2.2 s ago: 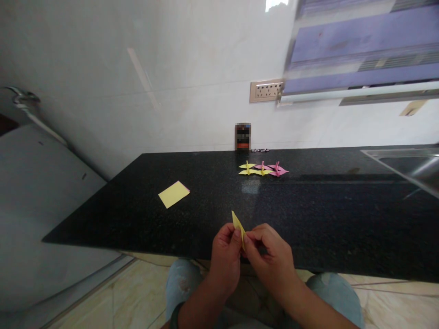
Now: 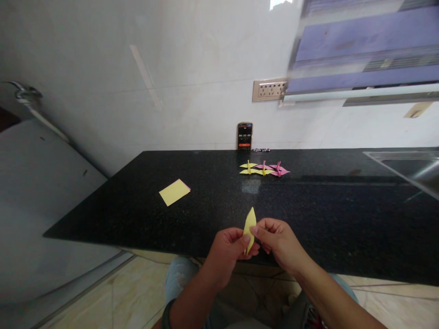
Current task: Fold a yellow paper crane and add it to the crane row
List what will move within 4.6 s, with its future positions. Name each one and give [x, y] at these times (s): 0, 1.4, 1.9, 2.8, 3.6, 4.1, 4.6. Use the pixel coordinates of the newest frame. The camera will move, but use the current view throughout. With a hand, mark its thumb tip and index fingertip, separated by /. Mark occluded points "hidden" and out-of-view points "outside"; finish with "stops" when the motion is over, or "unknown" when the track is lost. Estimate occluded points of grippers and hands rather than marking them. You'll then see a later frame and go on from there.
left hand: [253, 235]/[257, 240] [258, 248]/[257, 258] [260, 239]/[263, 247] [255, 238]/[253, 243] [251, 236]/[249, 233] [247, 236]/[245, 233] [251, 240]/[247, 233]
right hand: [253, 226]/[256, 238] [254, 218]/[257, 228] [247, 229]/[255, 240] [245, 229]/[255, 238] [253, 233]/[253, 238] [253, 235]/[257, 233] [255, 240]/[257, 239]

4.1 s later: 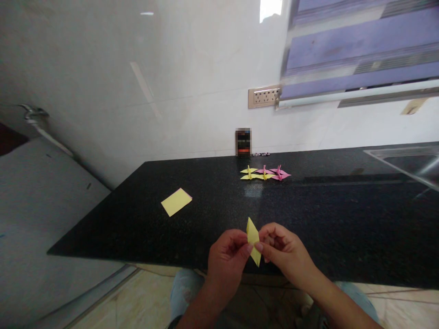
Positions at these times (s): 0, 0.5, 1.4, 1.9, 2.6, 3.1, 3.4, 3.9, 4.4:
yellow origami paper crane: [254, 241] [256, 244] [258, 243] [255, 242] [258, 232] [259, 244] [257, 239] [257, 247] [260, 251]
left hand: [251, 246]/[248, 242] [255, 250]/[251, 242] [252, 243]/[258, 246] [255, 244]/[257, 243] [262, 244]/[262, 245] [264, 257]/[261, 262] [251, 237]/[257, 239] [257, 247]/[255, 243] [247, 236]/[255, 235]
right hand: [257, 245]/[261, 241] [259, 249]/[260, 248] [264, 248]/[261, 251] [260, 247]/[259, 242] [260, 238]/[267, 246] [260, 249]/[259, 250] [259, 242]/[263, 246] [260, 247]/[257, 243] [264, 245]/[263, 250]

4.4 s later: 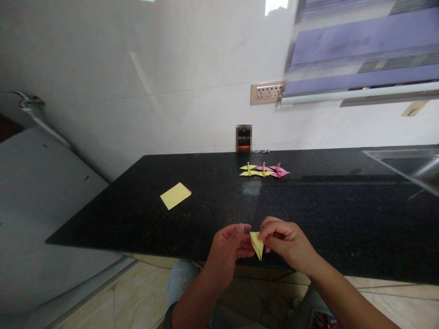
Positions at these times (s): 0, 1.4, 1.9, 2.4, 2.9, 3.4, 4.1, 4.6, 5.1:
yellow origami paper crane: [257, 244] [257, 245] [251, 234] [247, 232] [249, 235] [252, 234] [252, 236] [254, 240] [255, 241]
left hand: [246, 229]/[253, 229] [256, 240]/[260, 250] [252, 235]/[256, 252] [242, 226]/[250, 242] [244, 228]/[254, 245] [250, 238]/[251, 240] [247, 242]/[254, 240] [250, 248]/[258, 246] [250, 240]/[255, 242]
right hand: [262, 238]/[261, 242] [255, 233]/[258, 245] [254, 229]/[258, 241] [257, 230]/[250, 239] [256, 234]/[249, 237] [258, 237]/[255, 242] [260, 243]/[249, 230] [261, 243]/[254, 243] [259, 240]/[254, 243]

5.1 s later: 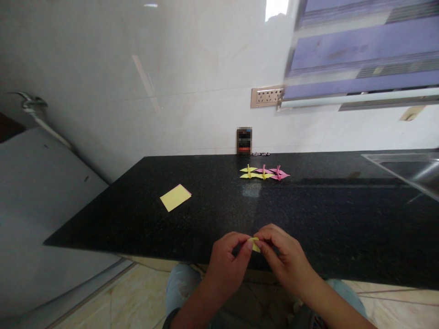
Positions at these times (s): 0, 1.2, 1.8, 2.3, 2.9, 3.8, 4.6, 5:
left hand: [250, 243]/[255, 245] [245, 231]/[249, 241] [243, 234]/[243, 230] [247, 235]/[243, 237] [253, 250]/[251, 245] [255, 242]/[253, 240] [251, 236]/[249, 239] [250, 235]/[243, 229]
right hand: [260, 243]/[254, 246] [251, 243]/[258, 255] [254, 245]/[254, 259] [254, 247]/[252, 239] [255, 242]/[254, 244] [257, 236]/[255, 240] [257, 235]/[257, 240] [254, 234]/[258, 237]

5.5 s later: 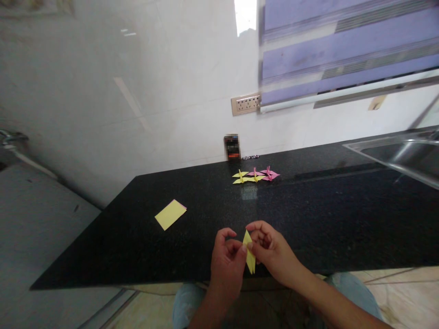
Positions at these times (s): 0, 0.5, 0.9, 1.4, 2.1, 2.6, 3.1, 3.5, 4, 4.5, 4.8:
yellow origami paper crane: [249, 251] [247, 241] [248, 242] [247, 242] [251, 251] [253, 253] [252, 252] [253, 253] [249, 253] [251, 260] [251, 260]
left hand: [247, 246]/[235, 236] [240, 241]/[247, 243] [250, 249]/[249, 248] [250, 249]/[249, 250] [253, 255]/[250, 249] [253, 258]/[253, 258] [251, 251]/[252, 246] [251, 253]/[253, 264] [250, 250]/[250, 254] [249, 249]/[253, 256] [248, 247]/[253, 258]
right hand: [247, 242]/[249, 230] [253, 244]/[248, 249] [250, 244]/[253, 240] [253, 244]/[249, 243] [255, 252]/[256, 252] [258, 249]/[257, 252] [253, 252]/[254, 257] [254, 258]/[257, 263] [252, 254]/[254, 263] [255, 249]/[253, 253] [254, 249]/[254, 256]

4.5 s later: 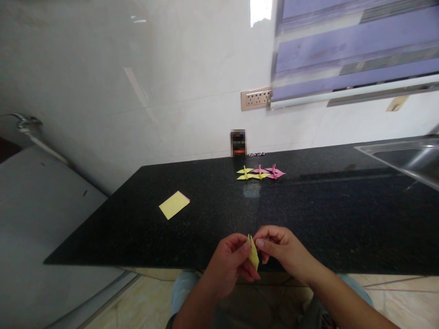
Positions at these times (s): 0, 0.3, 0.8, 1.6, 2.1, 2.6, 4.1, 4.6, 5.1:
yellow origami paper crane: [253, 253] [253, 253] [252, 252] [255, 257] [256, 257] [253, 249] [252, 238] [258, 246] [256, 243]
left hand: [251, 242]/[255, 249] [251, 240]/[254, 252] [250, 240]/[254, 251] [255, 245]/[256, 255] [260, 251]/[259, 256] [258, 244]/[258, 244] [249, 236]/[248, 231] [254, 238]/[254, 247] [259, 246]/[252, 257]
right hand: [257, 243]/[255, 246] [257, 243]/[256, 249] [256, 242]/[255, 249] [260, 250]/[259, 248] [262, 249]/[262, 252] [261, 242]/[262, 247] [257, 235]/[259, 247] [257, 238]/[250, 243] [257, 239]/[263, 242]

